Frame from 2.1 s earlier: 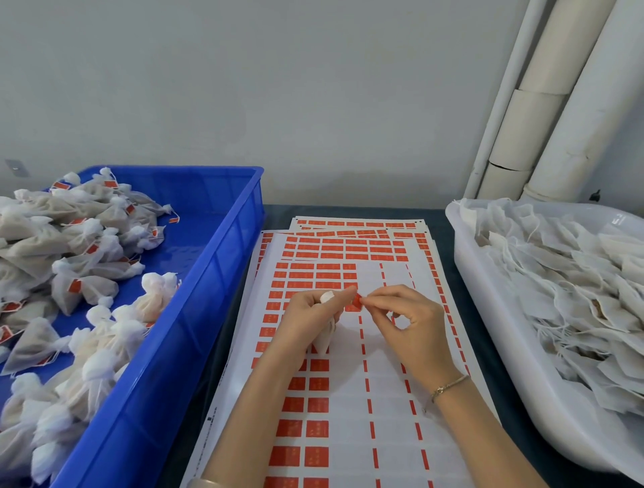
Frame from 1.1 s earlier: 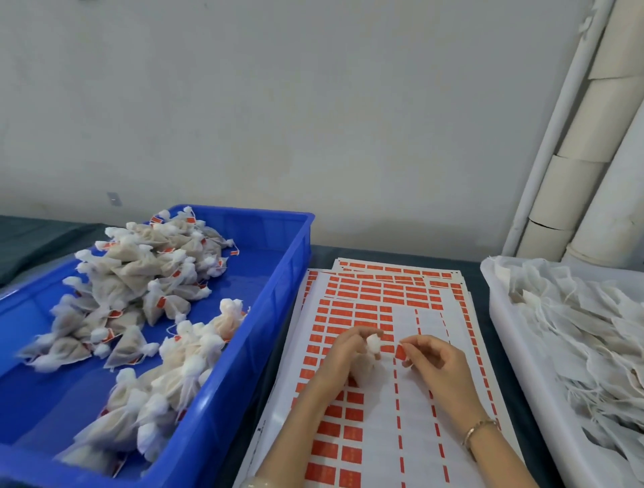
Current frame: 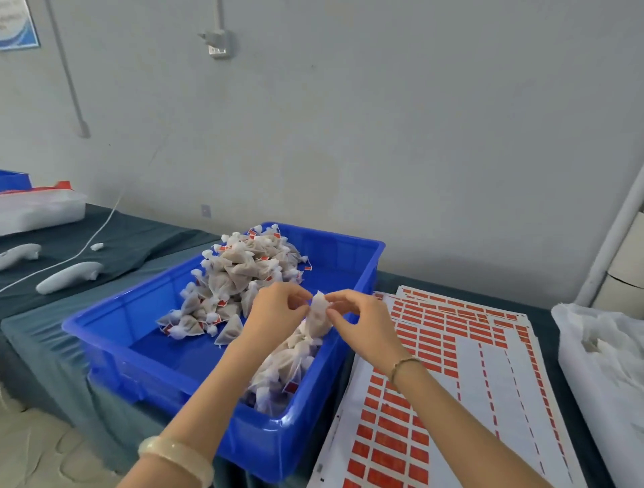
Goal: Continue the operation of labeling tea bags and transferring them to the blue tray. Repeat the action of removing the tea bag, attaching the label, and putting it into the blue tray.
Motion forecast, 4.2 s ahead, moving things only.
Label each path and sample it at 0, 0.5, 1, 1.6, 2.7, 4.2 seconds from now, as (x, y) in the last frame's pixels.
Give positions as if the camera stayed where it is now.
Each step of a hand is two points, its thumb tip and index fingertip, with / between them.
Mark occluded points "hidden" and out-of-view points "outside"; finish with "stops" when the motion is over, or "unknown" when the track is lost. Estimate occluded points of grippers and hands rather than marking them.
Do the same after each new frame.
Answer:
white tea bag with string: hidden hidden outside outside (436, 402) (434, 418)
left hand: (306, 306)/(313, 298) (532, 370)/(540, 366) outside outside (431, 373)/(429, 370) (445, 380)/(449, 397)
right hand: (326, 308)/(322, 295) (512, 387)/(502, 379) outside outside (460, 388)/(461, 382) (477, 390)/(480, 392)

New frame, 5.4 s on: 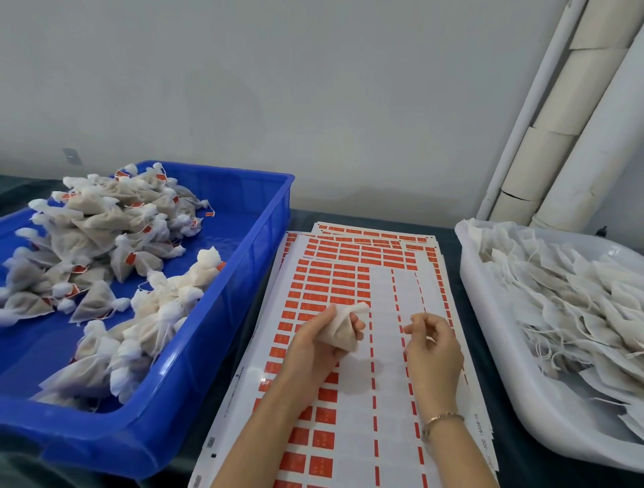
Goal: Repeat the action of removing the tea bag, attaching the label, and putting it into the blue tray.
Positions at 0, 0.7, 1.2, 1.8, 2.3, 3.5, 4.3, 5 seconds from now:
white tea bag with string: (342, 328) (323, 308) (349, 319) (344, 322) (352, 336) stops
left hand: (342, 310)/(352, 306) (324, 302)/(334, 299) (359, 331)/(361, 313) (339, 309)/(351, 306) (354, 321)/(361, 318) stops
right hand: (416, 315)/(412, 316) (361, 331)/(360, 325) (351, 337)/(350, 332) (362, 323)/(365, 302) (364, 325)/(364, 313) (357, 336)/(359, 325) stops

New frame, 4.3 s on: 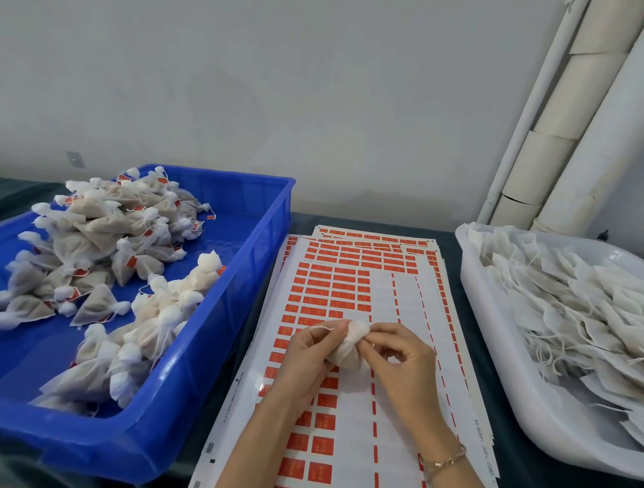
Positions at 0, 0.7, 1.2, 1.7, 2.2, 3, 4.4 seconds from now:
left hand: (350, 327)/(356, 325) (351, 325)/(358, 327) (354, 328)/(367, 336) (374, 334)/(361, 311) (365, 337)/(362, 316) (350, 334)/(350, 331) (370, 313)/(364, 295)
right hand: (355, 343)/(359, 330) (356, 343)/(356, 328) (359, 346)/(362, 332) (358, 342)/(367, 328) (385, 329)/(393, 327) (375, 332)/(377, 329) (365, 321)/(370, 289)

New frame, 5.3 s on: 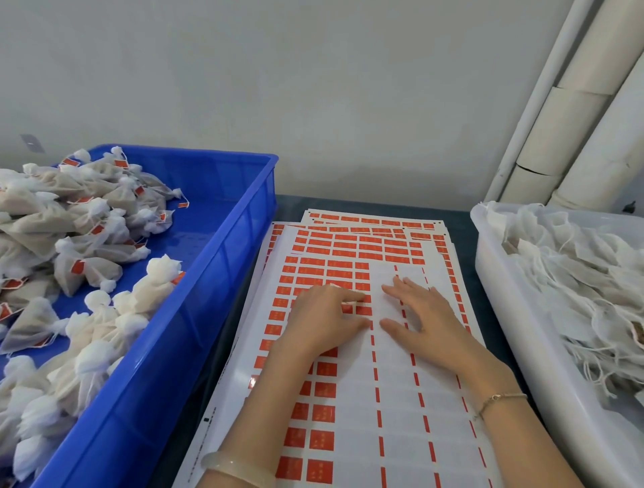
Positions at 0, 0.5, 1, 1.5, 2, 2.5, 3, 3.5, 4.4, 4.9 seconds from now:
left hand: (371, 313)/(364, 287) (377, 318)/(363, 293) (371, 311)/(369, 300) (368, 307)/(367, 301) (369, 308)/(367, 301) (369, 314)/(366, 297) (370, 317)/(364, 293) (370, 316)/(367, 301) (366, 311)/(368, 295) (373, 318)/(366, 293)
right hand: (376, 317)/(381, 280) (375, 323)/(379, 285) (375, 325)/(378, 289) (374, 324)/(377, 287) (374, 326)/(378, 287) (375, 324)/(379, 288) (377, 321)/(376, 285) (374, 318)/(375, 292) (387, 314)/(377, 292) (379, 330)/(380, 290)

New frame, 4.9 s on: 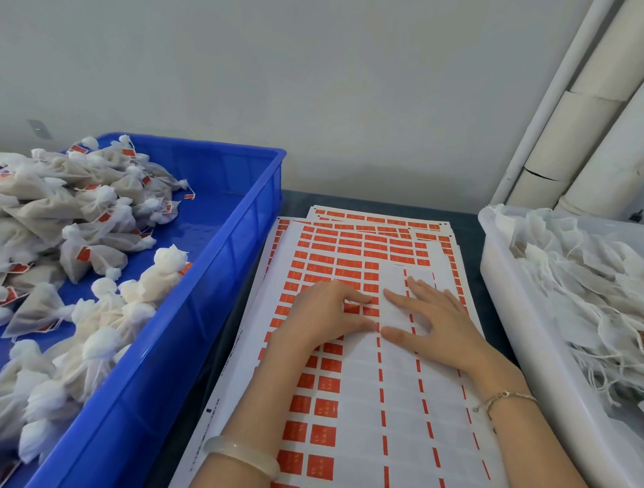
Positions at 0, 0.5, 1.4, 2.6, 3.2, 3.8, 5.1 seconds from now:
white tea bag with string: (345, 282) (351, 280) hidden (333, 268) (339, 272) (350, 274) (340, 275)
sheet of red sticker labels: (365, 353) (365, 351) (365, 353) (366, 335) (366, 334) (371, 341) (367, 342)
left hand: (377, 317)/(371, 291) (380, 312)/(379, 300) (377, 308)/(378, 301) (377, 285)/(372, 275) (370, 287)/(377, 274) (393, 299)/(391, 284) (385, 287)/(386, 285)
right hand: (383, 328)/(384, 288) (383, 326)/(381, 294) (379, 330)/(381, 293) (414, 280)/(404, 277) (401, 297)/(400, 266) (392, 304)/(390, 281) (388, 301)/(388, 282)

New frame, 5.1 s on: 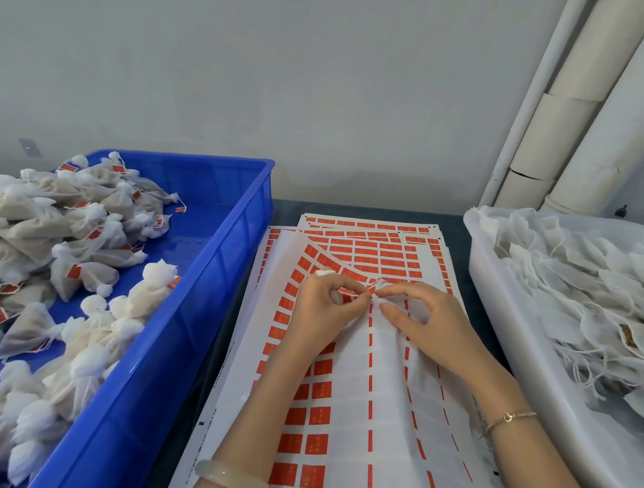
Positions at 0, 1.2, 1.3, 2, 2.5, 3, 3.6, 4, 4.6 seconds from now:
white tea bag with string: (329, 283) (294, 265) (296, 266) (329, 279) (336, 286) (332, 286) (323, 284) (329, 286) (323, 280)
sheet of red sticker labels: (357, 348) (359, 327) (359, 324) (352, 334) (358, 339) stops
left hand: (373, 292)/(373, 290) (333, 251)/(320, 220) (338, 259)/(333, 234) (375, 300)/(367, 268) (375, 305)/(369, 288) (372, 298)/(368, 286) (372, 295)/(364, 280) stops
right hand: (377, 306)/(376, 288) (393, 304)/(395, 282) (395, 301)/(392, 281) (404, 286)/(402, 276) (407, 281)/(405, 272) (400, 296)/(401, 274) (403, 296)/(402, 273) (402, 294)/(404, 275) (399, 293)/(401, 278)

